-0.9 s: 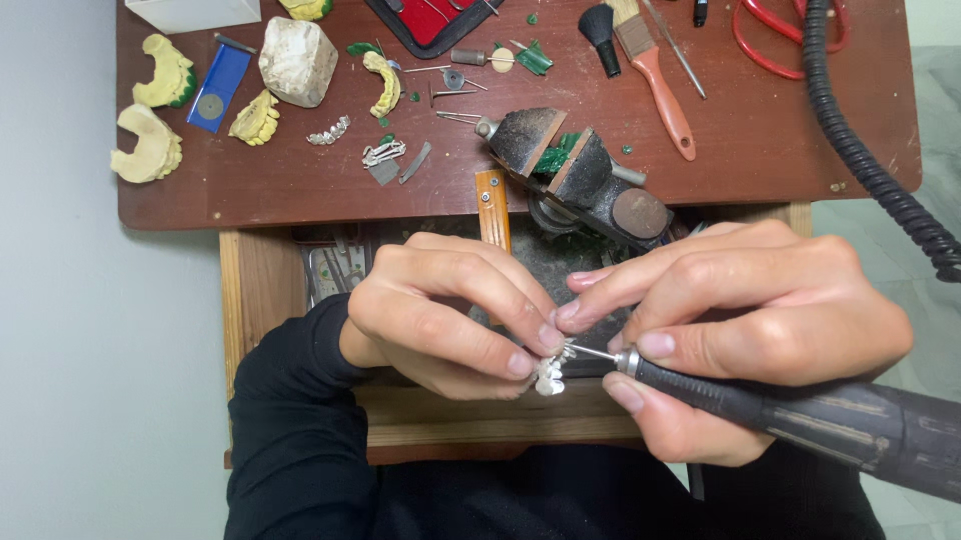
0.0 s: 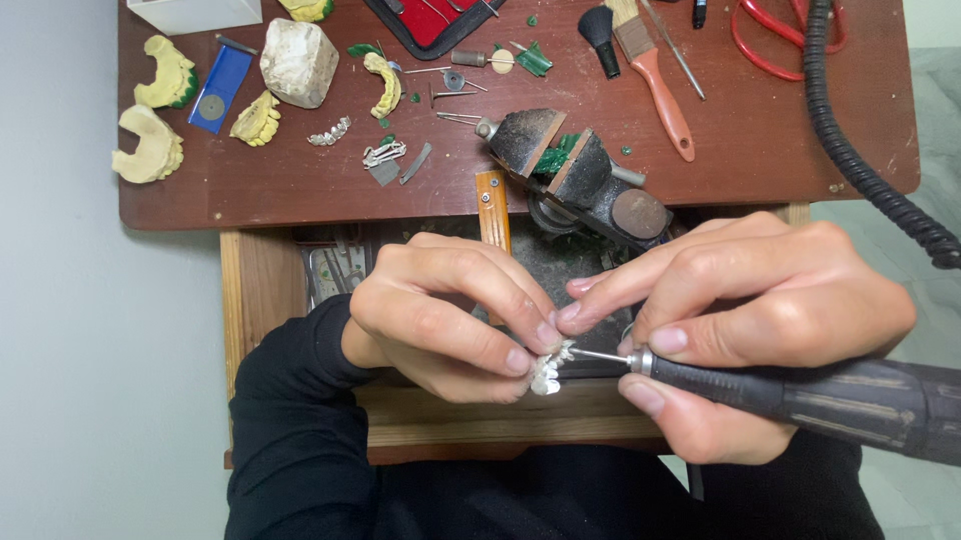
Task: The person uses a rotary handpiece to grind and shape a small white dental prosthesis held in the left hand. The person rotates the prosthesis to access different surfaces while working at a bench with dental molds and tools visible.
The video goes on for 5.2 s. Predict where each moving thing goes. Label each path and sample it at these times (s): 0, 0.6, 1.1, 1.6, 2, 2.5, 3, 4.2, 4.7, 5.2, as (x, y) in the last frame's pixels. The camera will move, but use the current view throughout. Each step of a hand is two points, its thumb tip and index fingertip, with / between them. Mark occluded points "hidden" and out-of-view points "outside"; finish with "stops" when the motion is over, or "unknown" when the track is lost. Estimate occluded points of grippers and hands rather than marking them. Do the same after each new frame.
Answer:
black rotary handpiece with coiled cord: (796, 396) (784, 406) (781, 411) (792, 408) (776, 421) (777, 422) (786, 420) (793, 424) (774, 427) (796, 424)
left hand: (532, 387)/(526, 366) (546, 374)/(532, 361) (549, 374)/(532, 361) (554, 368)/(528, 361) (556, 368)/(528, 360) (555, 368)/(526, 359) (546, 375)/(522, 362) (540, 376)/(516, 368) (528, 370)/(523, 379) (524, 369)/(519, 378)
right hand: (624, 371)/(684, 351) (611, 369)/(659, 350) (615, 368)/(660, 348) (630, 371)/(680, 352) (609, 376)/(661, 360) (609, 374)/(660, 356) (619, 377)/(662, 360) (632, 379)/(669, 358) (611, 372)/(659, 365) (629, 375)/(674, 358)

